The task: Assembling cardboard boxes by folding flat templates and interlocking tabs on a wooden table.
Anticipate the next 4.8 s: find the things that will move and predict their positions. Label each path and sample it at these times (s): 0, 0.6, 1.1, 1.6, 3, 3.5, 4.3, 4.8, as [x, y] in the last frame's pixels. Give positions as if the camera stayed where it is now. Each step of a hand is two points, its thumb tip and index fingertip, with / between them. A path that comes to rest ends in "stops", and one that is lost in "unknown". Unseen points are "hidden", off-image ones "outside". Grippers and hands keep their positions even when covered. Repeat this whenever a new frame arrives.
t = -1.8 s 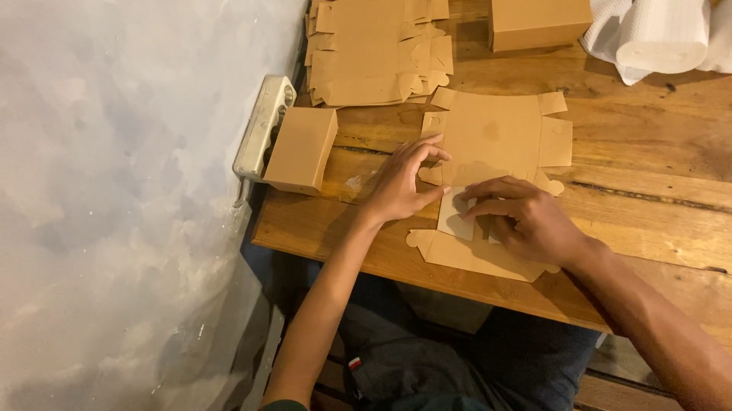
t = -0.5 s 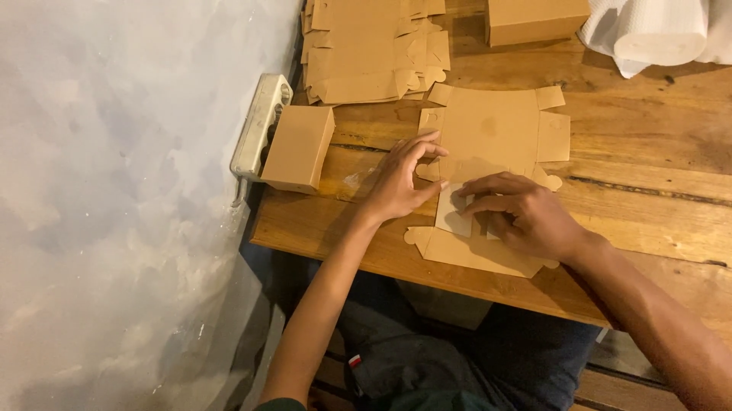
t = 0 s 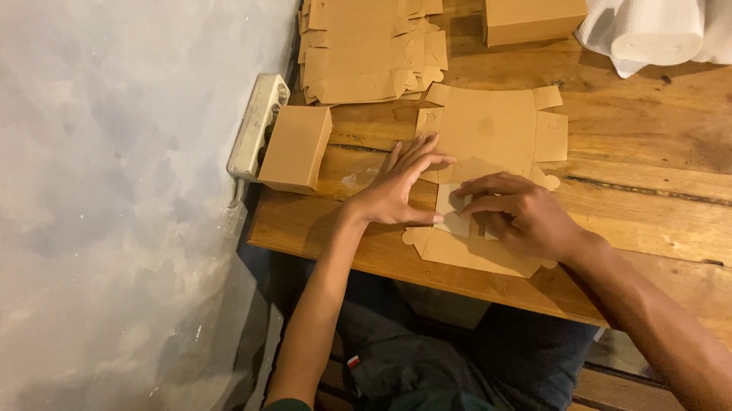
flat brown cardboard box template: [485, 171] [484, 171] [484, 171] [485, 171] [489, 182] [513, 112] [467, 172] [472, 179]
left hand: [446, 228]/[451, 162] [446, 217]/[452, 163] [445, 191]/[447, 158] [447, 229]/[450, 153] [420, 207]/[439, 195] [438, 129]/[434, 122] [498, 116]/[499, 108] [521, 236]/[518, 130]
right hand: [497, 211]/[466, 217] [495, 211]/[466, 217] [493, 210]/[464, 217] [496, 210]/[465, 216] [577, 195]/[535, 192] [544, 171]/[554, 197] [610, 129]/[604, 129] [598, 134]/[582, 131]

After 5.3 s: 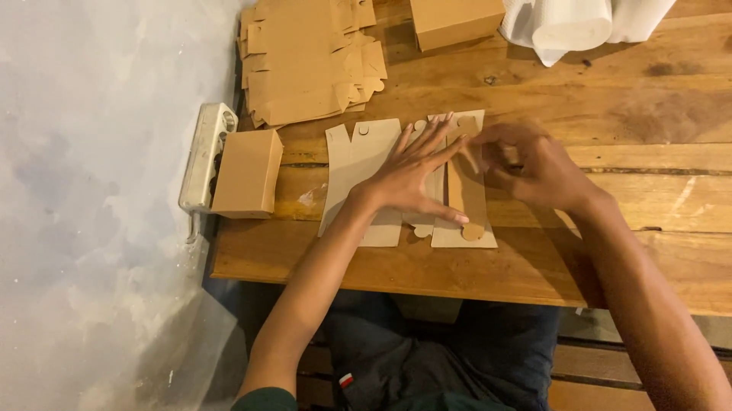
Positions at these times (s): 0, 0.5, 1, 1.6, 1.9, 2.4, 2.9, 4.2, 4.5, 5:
left hand: [467, 226]/[466, 137] [463, 205]/[464, 132] [467, 209]/[463, 136] [467, 208]/[463, 136] [468, 209]/[463, 137] [468, 209]/[463, 137] [463, 205]/[463, 131] [465, 206]/[466, 131] [465, 206]/[465, 132] [462, 215]/[465, 132]
right hand: [479, 172]/[473, 141] [475, 214]/[486, 113] [468, 169]/[493, 82] [474, 181]/[496, 94] [471, 213]/[491, 104] [471, 149]/[500, 86] [473, 171]/[494, 94] [472, 147]/[494, 96] [476, 197]/[485, 100] [471, 183]/[487, 95]

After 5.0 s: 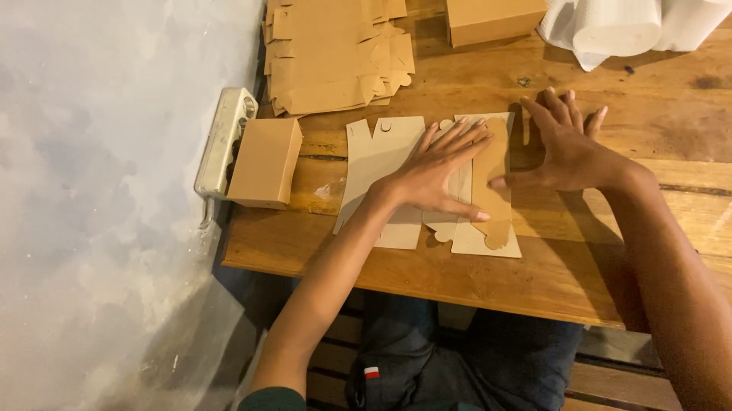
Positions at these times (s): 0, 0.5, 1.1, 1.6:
right hand: [497, 190]/[519, 98] [503, 145]/[531, 93] [495, 221]/[512, 107] [501, 178]/[523, 91]

